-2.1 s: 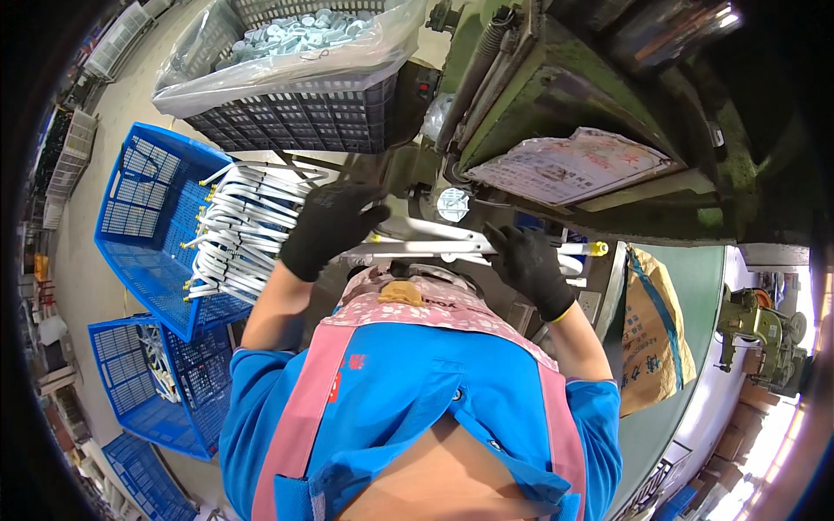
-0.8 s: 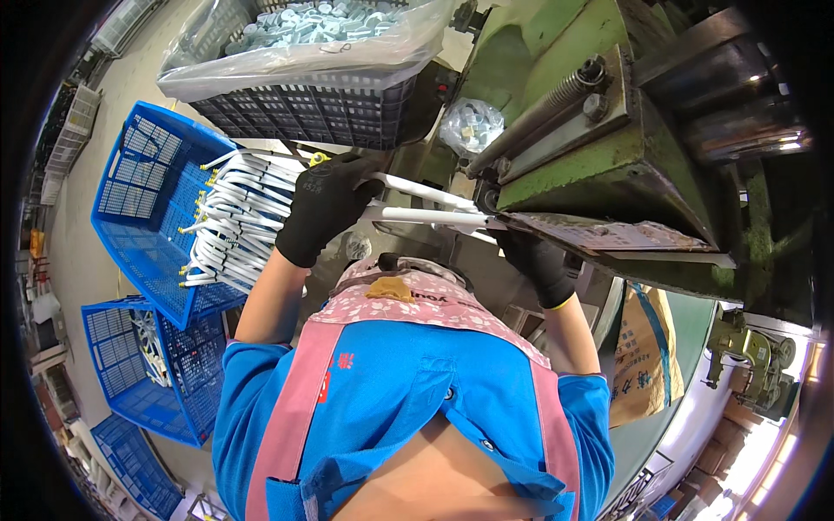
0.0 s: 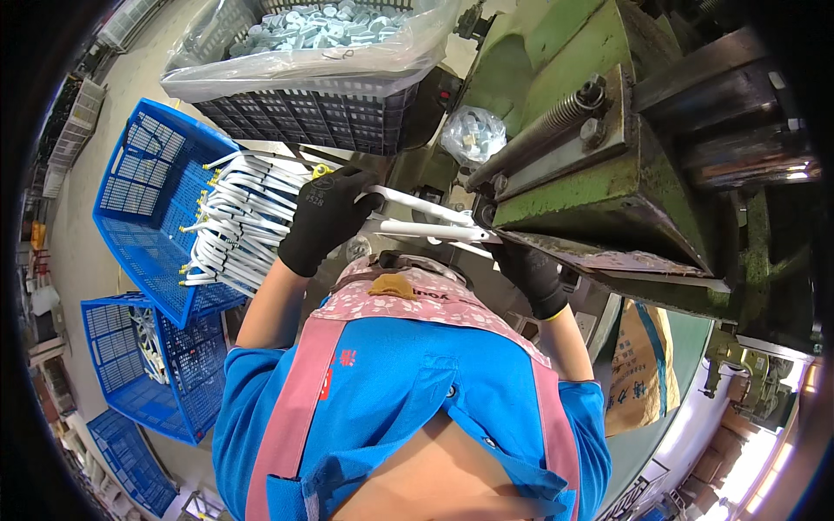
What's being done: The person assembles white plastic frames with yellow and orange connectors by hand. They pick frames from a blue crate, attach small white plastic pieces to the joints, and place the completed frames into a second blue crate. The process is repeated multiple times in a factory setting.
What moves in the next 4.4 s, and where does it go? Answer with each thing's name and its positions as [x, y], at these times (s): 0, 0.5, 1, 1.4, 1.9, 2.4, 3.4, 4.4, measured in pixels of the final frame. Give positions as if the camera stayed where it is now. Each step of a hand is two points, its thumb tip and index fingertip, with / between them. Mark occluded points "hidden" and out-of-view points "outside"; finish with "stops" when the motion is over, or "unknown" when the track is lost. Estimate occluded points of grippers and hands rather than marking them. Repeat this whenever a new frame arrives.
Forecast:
white folding tube frame with yellow tips: [440, 224] [441, 222] [442, 225] [436, 218] [448, 229] [468, 232] [455, 227] [456, 229]
pale blue plastic joint disc: hidden hidden hidden hidden [438, 324] [463, 213] [474, 220] [476, 219]
left hand: [378, 199]/[375, 185] [377, 193]/[375, 181] [378, 187]/[376, 176] [426, 238]/[436, 257] [429, 338]/[450, 314] [468, 235]/[459, 200] [416, 186]/[424, 174] [416, 187]/[425, 175]
right hand: [486, 245]/[493, 223] [515, 217]/[485, 212] [485, 255]/[495, 225] [493, 252]/[499, 222] [491, 250]/[507, 235] [500, 252]/[506, 229] [505, 254]/[517, 244] [510, 250]/[518, 246]

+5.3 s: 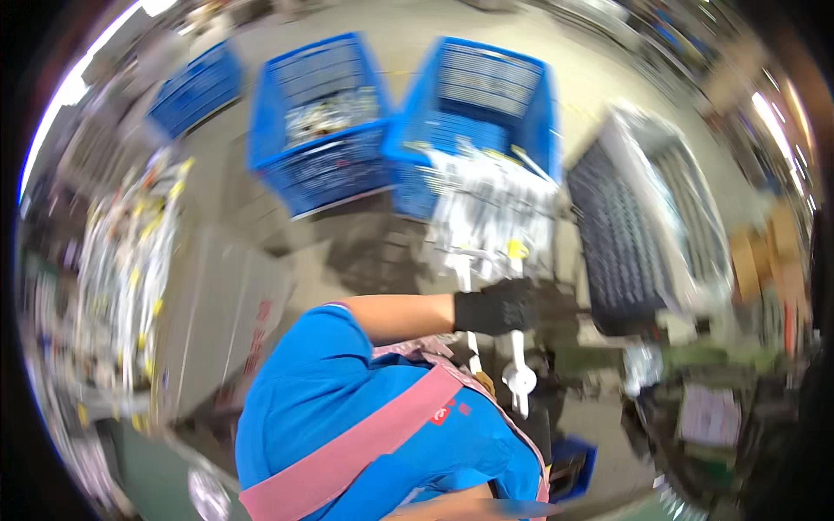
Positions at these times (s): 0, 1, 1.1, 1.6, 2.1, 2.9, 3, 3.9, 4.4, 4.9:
white folding tube frame with yellow tips: [511, 352] [186, 164] [163, 188] [107, 264] [111, 297] [112, 300] [115, 298] [138, 286] [131, 287] [118, 295]
pale blue plastic joint disc: [519, 380] [209, 247] [179, 244] [119, 278] [117, 325] [122, 338] [127, 342] [145, 351] [148, 345] hidden
pale blue plastic joint disc: [523, 380] [207, 243] [177, 240] [116, 277] [115, 324] [120, 335] [126, 341] [143, 350] [146, 344] hidden
left hand: [527, 321]/[529, 317] [173, 287]/[168, 278] [156, 295]/[148, 281] [122, 327]/[107, 318] [121, 357]/[115, 356] [117, 355]/[107, 351] [102, 344]/[96, 346] [85, 286]/[81, 291] [74, 276]/[71, 278] [180, 256]/[182, 235]
right hand: [504, 412]/[510, 403] [242, 235]/[222, 222] [203, 229]/[184, 219] [131, 252]/[111, 257] [121, 304]/[111, 301] [109, 247]/[96, 235] [109, 250]/[97, 235] [110, 250]/[104, 238] [124, 224]/[117, 210] [284, 247]/[286, 236]

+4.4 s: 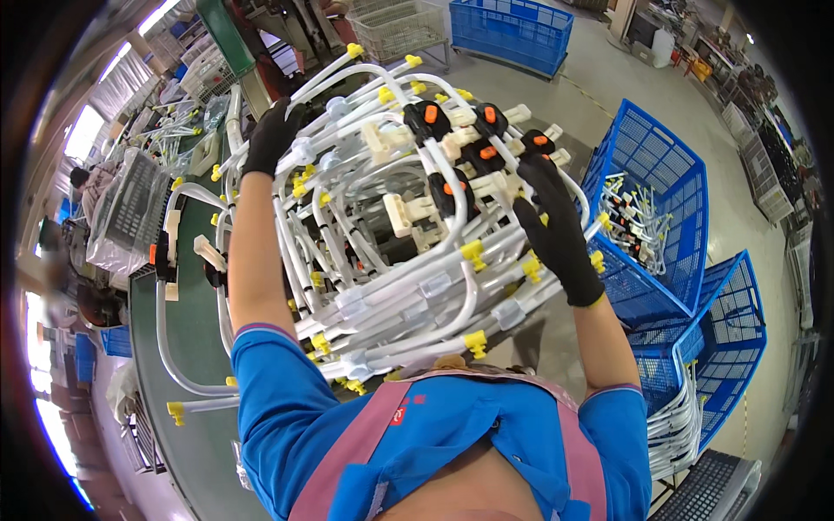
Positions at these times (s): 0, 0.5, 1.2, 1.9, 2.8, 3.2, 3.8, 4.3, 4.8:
white folding tube frame with yellow tips: [371, 195] [352, 198] [352, 198] hidden hidden hidden hidden hidden hidden
white U-shaped tube with black and orange clamp: hidden hidden hidden [608, 274] [652, 236] [702, 271] [723, 295] [730, 297] [747, 326]
plain white U-shaped tube with yellow tips: hidden hidden hidden hidden hidden hidden [665, 431] [679, 425] [687, 494]
left hand: [300, 107]/[289, 99] [576, 381]/[592, 355] [652, 317]/[649, 314] [623, 294]/[615, 285] [664, 265]/[665, 263] [699, 267]/[704, 265] [738, 282]/[734, 273] [747, 278]/[743, 267] [742, 312]/[745, 307]
right hand: [516, 205]/[523, 172] [595, 391]/[602, 380] [641, 427]/[642, 427] [646, 407]/[641, 413] [674, 390]/[672, 393] [655, 417]/[647, 424] [657, 443]/[659, 452] [667, 437]/[665, 438] outside

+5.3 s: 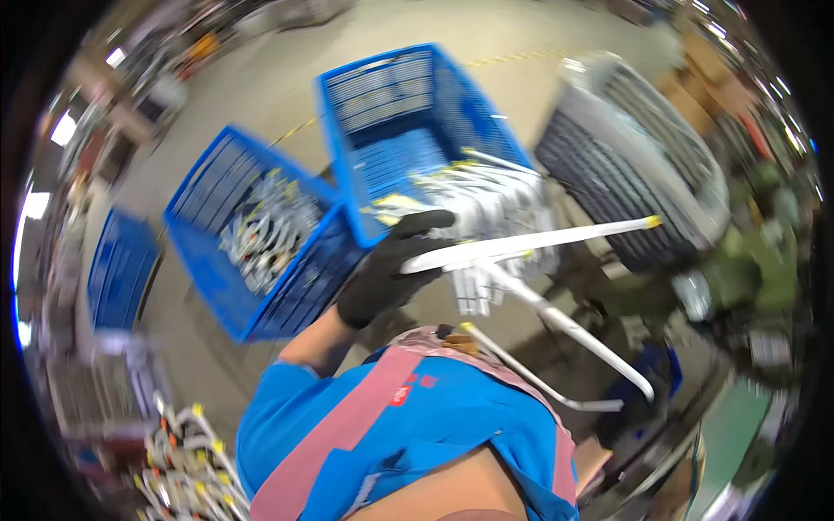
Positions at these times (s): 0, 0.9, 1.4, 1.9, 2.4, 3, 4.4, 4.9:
white U-shaped tube with black and orange clamp: [502, 247] [643, 333] [641, 334] [641, 333] [642, 321] [645, 322] [668, 344] [669, 320]
plain white U-shaped tube with yellow tips: [573, 345] [610, 346] [623, 312] [624, 295] [624, 292] [627, 296] [648, 352] [644, 332]
pale blue plastic joint disc: hidden hidden hidden hidden hidden [691, 184] [680, 340] [680, 340]
left hand: [442, 266]/[454, 244] [642, 291]/[656, 286] [669, 188]/[666, 184] [655, 190]/[654, 189] [651, 161]/[648, 162] [691, 188]/[697, 179] [645, 301]/[640, 295] [656, 285]/[653, 274]
right hand: [642, 386]/[649, 376] [627, 404]/[633, 395] [640, 374]/[646, 370] [642, 360]/[645, 363] [643, 352]/[650, 354] [646, 362]/[650, 354] [672, 379]/[679, 369] [670, 370]/[676, 360]

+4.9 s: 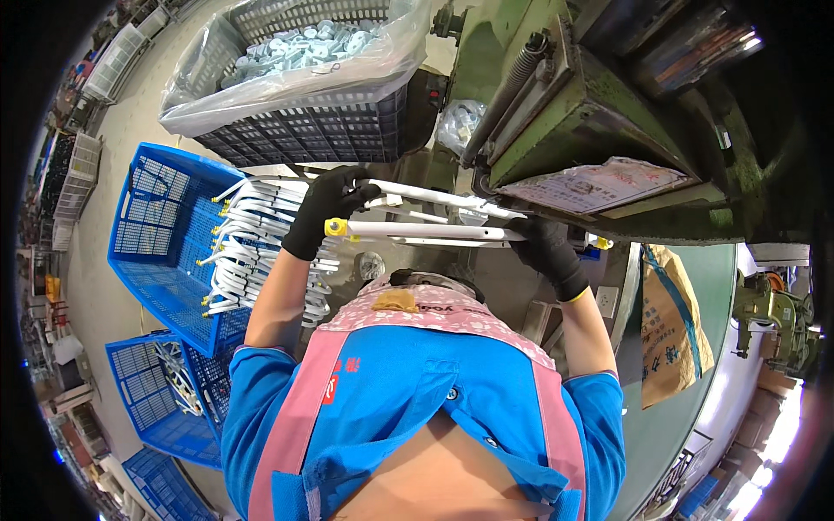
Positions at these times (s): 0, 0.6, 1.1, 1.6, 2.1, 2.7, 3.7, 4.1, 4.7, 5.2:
white U-shaped tube with black and orange clamp: [443, 198] [440, 204] [447, 209] [441, 202] [447, 203] [446, 202] [495, 219] [490, 218] [462, 211] [464, 210]
plain white U-shaped tube with yellow tips: [430, 233] [442, 262] [461, 228] [466, 204] [468, 191] [461, 194] [479, 224] [479, 222] [458, 202] [459, 204]
pale blue plastic joint disc: hidden hidden hidden hidden hidden [405, 231] [476, 206] [479, 208] [485, 210] [487, 211]
left hand: [376, 191]/[371, 177] [371, 193]/[373, 193] [364, 190]/[365, 186] [366, 193]/[367, 184] [364, 191]/[368, 181] [401, 209]/[416, 197] [496, 226]/[487, 184] [481, 240]/[478, 195] [409, 190]/[421, 175] [410, 193]/[418, 180]
right hand: [511, 238]/[506, 223] [510, 264]/[505, 249] [516, 245]/[511, 220] [510, 228]/[507, 211] [502, 270]/[510, 228] [498, 254]/[527, 212] [489, 247]/[524, 210] [500, 250]/[522, 213] [527, 235]/[534, 234] [525, 234]/[533, 231]

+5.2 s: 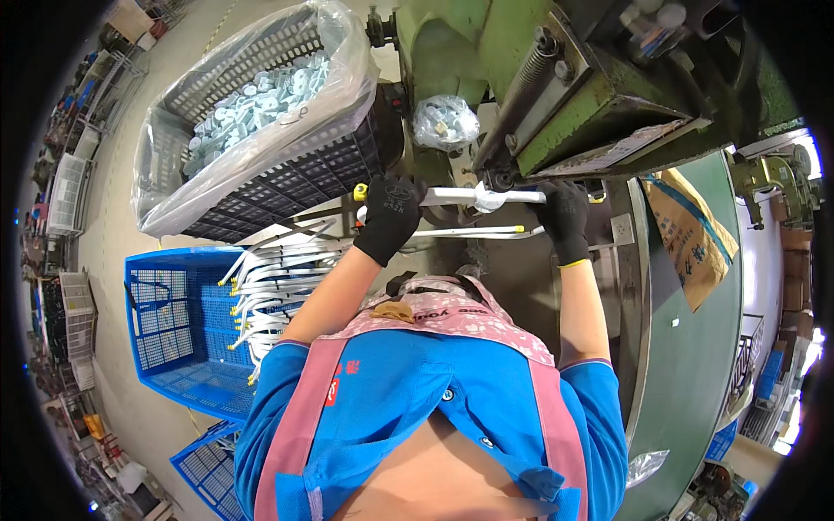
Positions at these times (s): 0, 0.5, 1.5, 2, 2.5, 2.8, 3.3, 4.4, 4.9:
white U-shaped tube with black and orange clamp: [469, 199] [472, 205] [488, 263] [439, 252] [447, 248] [436, 244] [436, 247] [504, 275] [487, 268]
plain white U-shaped tube with yellow tips: [463, 195] [465, 201] [474, 257] [445, 238] [429, 239] [425, 234] [424, 236] [485, 277] [476, 276]
pale blue plastic joint disc: [490, 193] [495, 199] [458, 292] hidden hidden hidden hidden hidden hidden
pale blue plastic joint disc: hidden hidden hidden hidden hidden [285, 117] [270, 79] [485, 190] [479, 194]
left hand: [414, 204]/[416, 189] [414, 217]/[419, 192] [366, 256]/[356, 238] [275, 191]/[270, 185] [272, 120]/[273, 111] [284, 130]/[285, 116] [271, 77]/[276, 67] [486, 184]/[479, 184] [469, 211]/[458, 191]
right hand: [531, 199]/[537, 194] [540, 203]/[547, 188] [562, 283]/[560, 276] [528, 265]/[527, 255] [502, 277]/[502, 261] [495, 285]/[493, 268] [491, 269]/[490, 252] [543, 275]/[539, 263] [537, 275]/[531, 256]

